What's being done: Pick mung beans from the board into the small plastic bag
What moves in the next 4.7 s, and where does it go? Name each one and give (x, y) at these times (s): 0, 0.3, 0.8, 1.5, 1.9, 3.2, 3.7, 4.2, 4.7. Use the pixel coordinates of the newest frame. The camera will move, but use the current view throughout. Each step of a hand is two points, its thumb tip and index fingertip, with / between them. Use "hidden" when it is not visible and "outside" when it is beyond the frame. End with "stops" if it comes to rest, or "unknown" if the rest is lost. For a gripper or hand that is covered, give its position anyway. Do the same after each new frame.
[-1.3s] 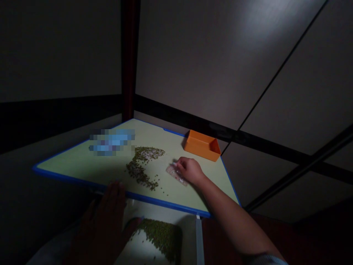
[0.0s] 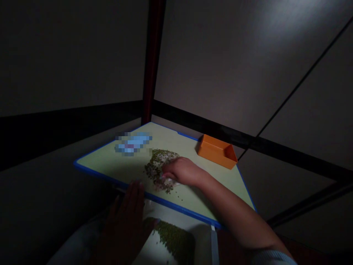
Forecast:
pink translucent protractor: (167, 181) (177, 189) (176, 193) (178, 185) (181, 168) (177, 179) (180, 168) (175, 175) (177, 173)
right hand: (162, 174)/(166, 175) (169, 178)/(173, 179) (170, 180)/(173, 179) (181, 176)/(181, 178) (182, 164)/(183, 163) (173, 174)/(176, 175) (178, 163)/(181, 163) (173, 169)/(175, 169) (174, 168)/(177, 169)

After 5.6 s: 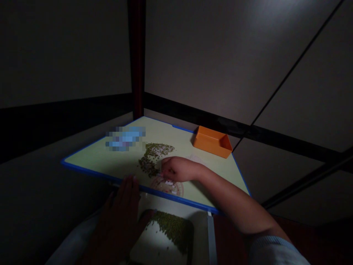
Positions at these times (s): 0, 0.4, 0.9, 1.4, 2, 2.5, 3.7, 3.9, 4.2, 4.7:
pink translucent protractor: (168, 185) (167, 186) (173, 179) (192, 175) (186, 179) (192, 173) (189, 173) (190, 171) (187, 173) (187, 174)
right hand: (162, 175)/(169, 181) (161, 175)/(167, 178) (169, 168)/(173, 171) (186, 170)/(189, 173) (180, 173)/(184, 176) (189, 167)/(191, 170) (186, 167)/(189, 172) (185, 165)/(191, 169) (183, 167)/(189, 170) (186, 167)/(188, 171)

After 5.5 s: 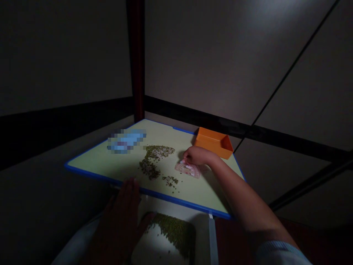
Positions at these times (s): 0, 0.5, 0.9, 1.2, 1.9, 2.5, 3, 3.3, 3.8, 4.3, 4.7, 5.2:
pink translucent protractor: (188, 169) (188, 175) (196, 182) (194, 187) (190, 193) (193, 185) (192, 184) (191, 181) (192, 182) (190, 185) (188, 185) (187, 184)
right hand: (187, 161)/(187, 165) (187, 166)/(187, 170) (195, 174)/(195, 179) (193, 177)/(194, 183) (184, 185)/(193, 187) (189, 177)/(194, 182) (187, 174)/(193, 180) (187, 172)/(193, 177) (187, 174)/(194, 178) (184, 176)/(191, 181) (181, 177)/(187, 178) (180, 177)/(185, 177)

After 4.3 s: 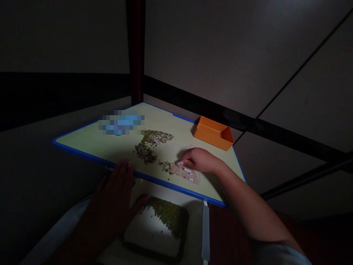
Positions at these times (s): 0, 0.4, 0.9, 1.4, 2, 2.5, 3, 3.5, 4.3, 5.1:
pink translucent protractor: (186, 172) (184, 172) (183, 172) (180, 174) (178, 178) (186, 171) (183, 179) (189, 163) (189, 165) (189, 170)
right hand: (181, 164)/(188, 168) (177, 164)/(184, 165) (176, 164)/(182, 164) (173, 167)/(179, 166) (171, 170)/(177, 169) (180, 161)/(185, 166) (177, 170)/(188, 174) (187, 154)/(192, 160) (186, 157)/(191, 163) (186, 161)/(194, 167)

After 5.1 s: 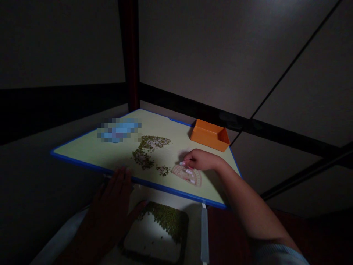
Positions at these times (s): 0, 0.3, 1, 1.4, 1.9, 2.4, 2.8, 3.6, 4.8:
pink translucent protractor: (187, 174) (184, 178) (192, 173) (191, 175) (190, 175) (187, 176) (190, 173) (187, 165) (187, 176)
right hand: (184, 165)/(191, 170) (182, 168)/(189, 174) (189, 163)/(195, 169) (188, 167)/(195, 171) (189, 166)/(192, 172) (185, 167)/(191, 173) (190, 163)/(195, 169) (184, 156)/(187, 161) (183, 169)/(190, 174)

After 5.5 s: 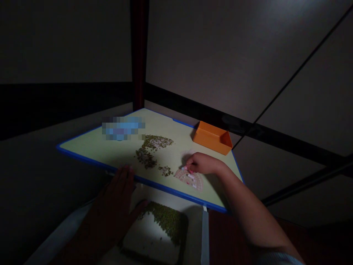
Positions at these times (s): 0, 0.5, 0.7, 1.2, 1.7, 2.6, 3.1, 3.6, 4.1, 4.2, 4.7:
pink translucent protractor: (189, 177) (188, 175) (189, 174) (189, 172) (185, 173) (191, 164) (190, 160) (178, 161) (177, 167) (181, 165) (190, 171)
right hand: (188, 170)/(192, 176) (185, 167)/(191, 173) (186, 166)/(192, 172) (185, 162)/(191, 169) (182, 164)/(186, 168) (189, 156)/(192, 160) (189, 153)/(191, 156) (180, 160)/(180, 157) (175, 161)/(178, 162) (178, 159)/(182, 161) (188, 163)/(191, 168)

